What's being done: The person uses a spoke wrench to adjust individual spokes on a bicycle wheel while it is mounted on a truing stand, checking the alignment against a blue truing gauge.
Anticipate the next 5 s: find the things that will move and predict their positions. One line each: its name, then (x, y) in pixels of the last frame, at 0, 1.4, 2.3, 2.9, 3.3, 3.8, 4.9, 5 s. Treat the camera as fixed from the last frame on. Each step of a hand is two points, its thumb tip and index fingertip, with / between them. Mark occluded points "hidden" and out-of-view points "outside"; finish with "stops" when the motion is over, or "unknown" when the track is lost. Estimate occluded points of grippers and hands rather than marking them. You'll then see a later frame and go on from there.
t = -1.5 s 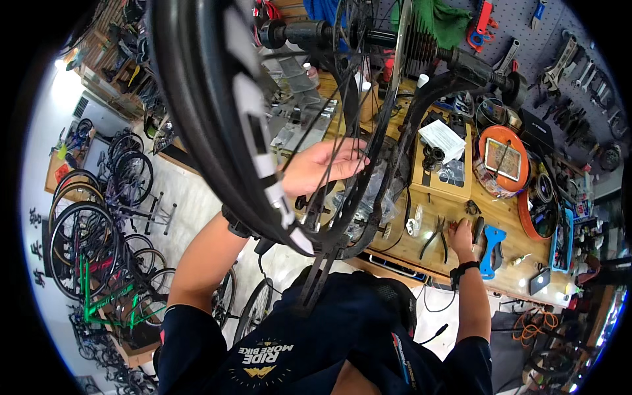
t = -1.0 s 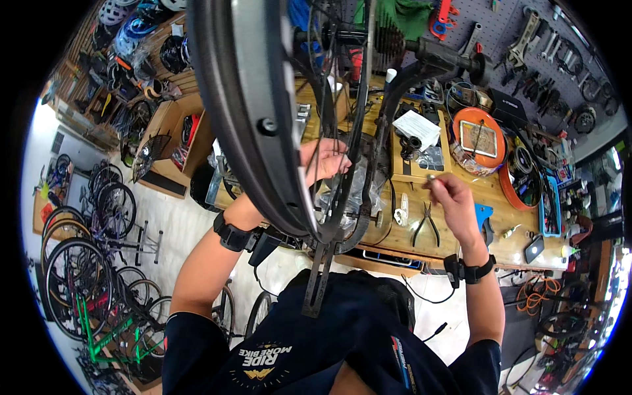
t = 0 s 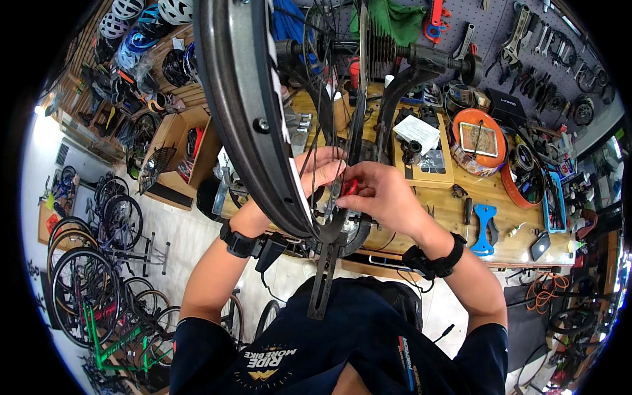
black bicycle wheel with white lettering: (288, 89) (301, 91) (298, 89) (302, 88) (299, 86) (296, 80) stops
small red spoke wrench: (350, 188) (340, 184) (342, 183) (339, 191) (341, 187) (343, 183) (337, 189) (338, 188)
right hand: (341, 200)/(345, 184) (321, 192)/(318, 188) (323, 190)/(326, 185) (331, 200)/(325, 196) (327, 184)/(334, 175) (321, 197)/(325, 193) (323, 206)/(319, 197) (323, 203)/(323, 198)

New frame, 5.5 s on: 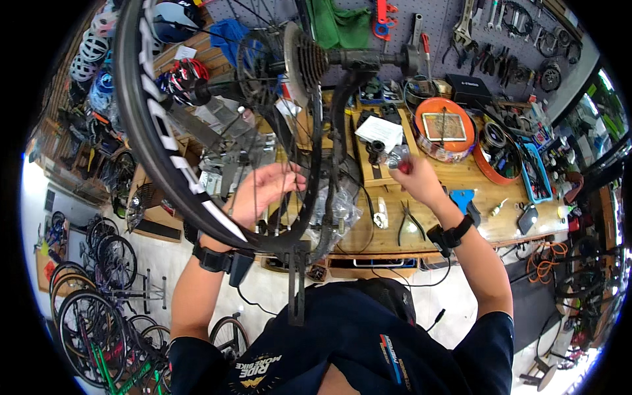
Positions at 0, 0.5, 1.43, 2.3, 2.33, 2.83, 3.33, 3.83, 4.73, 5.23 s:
black bicycle wheel with white lettering: (232, 97) (219, 103) (209, 123) (220, 129) (222, 126) (231, 122) (233, 118) (228, 114) (229, 102) (227, 108)
small red spoke wrench: (401, 163) (408, 184) (418, 213) stops
blue spoke tension gauge: (464, 205) (464, 205) (465, 207) (405, 216) (407, 216) (415, 219) (381, 204) (354, 172) (339, 165) (346, 171)
left hand: (290, 172)/(300, 169) (285, 176)/(292, 164) (188, 183)/(213, 162) (198, 210)/(193, 150) (169, 182)/(169, 124) (167, 200)/(166, 104) (289, 259)/(289, 227) (266, 260)/(256, 224) (265, 257)/(237, 223) (281, 257)/(262, 232)
right hand: (393, 174)/(400, 172) (408, 213)/(414, 209) (462, 212)/(478, 207) (426, 225)/(437, 191) (426, 226)/(437, 191) (429, 228)/(442, 194) (415, 215)/(419, 175) (366, 192)/(355, 161) (338, 171)/(325, 139) (347, 188)/(341, 156)

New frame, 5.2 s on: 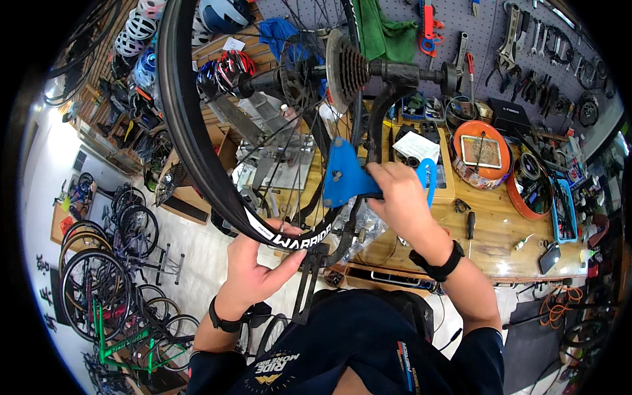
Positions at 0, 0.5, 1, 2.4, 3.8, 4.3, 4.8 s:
blue spoke tension gauge: (373, 180) (365, 184) (364, 180) (369, 174) (367, 182) stops
left hand: (298, 253)/(284, 226) (309, 250)/(300, 231) (276, 255)/(247, 211) (304, 251)/(294, 234) (301, 252)/(283, 231) (303, 252)/(286, 233) (272, 251)/(236, 199)
right hand: (375, 198)/(373, 165) (365, 205)/(363, 170) (368, 189)/(362, 155) (370, 194)/(364, 160) (370, 205)/(369, 171) (366, 206)/(364, 169) (367, 201)/(360, 158)

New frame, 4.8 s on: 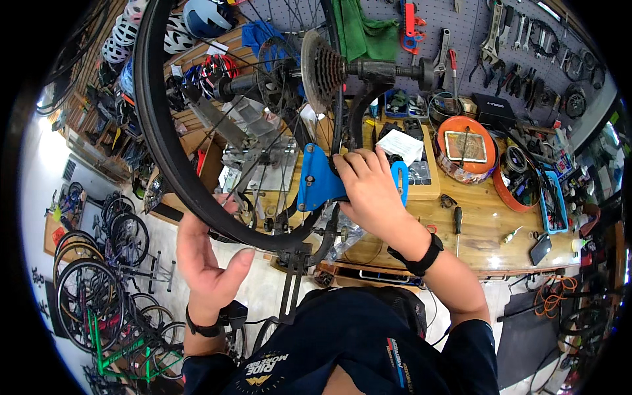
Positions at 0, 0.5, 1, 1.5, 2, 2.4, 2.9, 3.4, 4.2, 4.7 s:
blue spoke tension gauge: (344, 181) (345, 180) (360, 179) (351, 180) (347, 181) (346, 180) (347, 180) (363, 170) (346, 185) (345, 182)
left hand: (252, 251)/(216, 201) (253, 247)/(220, 206) (264, 251)/(235, 215) (291, 250)/(275, 232) (296, 249)/(282, 234) (298, 250)/(286, 233) (252, 254)/(228, 226) (269, 249)/(253, 228) (286, 249)/(272, 233) (291, 249)/(279, 235)
right hand: (348, 199)/(340, 156) (351, 188)/(344, 157) (363, 186)/(359, 172) (353, 198)/(350, 167) (349, 198)/(343, 168) (351, 183)/(339, 155) (349, 181)/(342, 152) (365, 181)/(358, 162) (347, 204)/(344, 171) (347, 201)/(344, 168)

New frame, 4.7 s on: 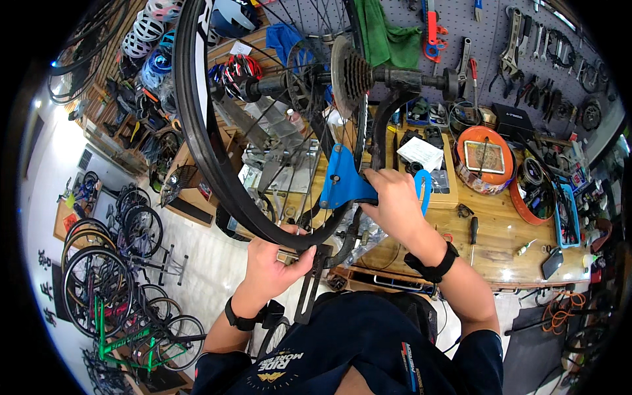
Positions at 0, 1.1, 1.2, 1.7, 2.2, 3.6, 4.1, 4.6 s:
left hand: (312, 249)/(301, 234) (277, 246)/(249, 213) (279, 247)/(251, 214) (293, 251)/(273, 223) (303, 252)/(292, 233) (306, 250)/(290, 225) (308, 250)/(295, 226) (306, 255)/(294, 228)
right hand: (368, 205)/(367, 173) (381, 192)/(376, 181) (383, 189)/(379, 180) (375, 202)/(373, 171) (371, 197)/(364, 159) (364, 215)/(365, 183) (370, 209)/(368, 176) (367, 205)/(362, 162)

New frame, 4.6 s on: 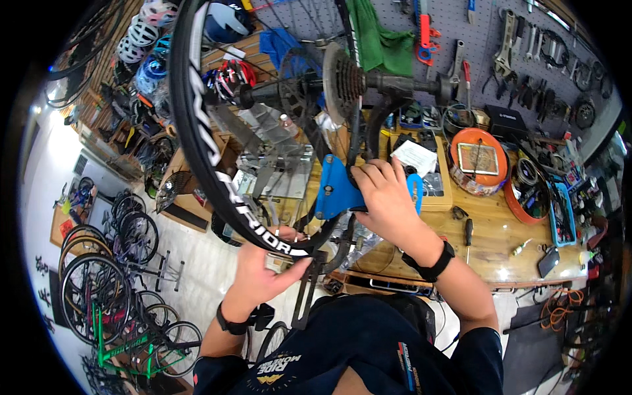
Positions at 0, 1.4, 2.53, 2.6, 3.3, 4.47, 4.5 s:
black bicycle wheel with white lettering: (269, 111) (270, 118) (263, 118) (268, 118) (260, 125) stops
blue spoke tension gauge: (359, 192) (356, 197) (369, 189) (378, 189) (489, 253) (469, 244) (469, 244)
left hand: (301, 261)/(288, 234) (301, 258)/(292, 237) (283, 255)/(261, 215) (284, 255)/(261, 216) (297, 219)/(306, 197) (269, 228)/(289, 182) (267, 231)/(289, 188)
right hand: (361, 210)/(355, 168) (361, 212)/(360, 178) (374, 202)/(370, 171) (380, 202)/(378, 169) (485, 257)/(499, 250) (417, 249)/(427, 236) (416, 249)/(426, 236)

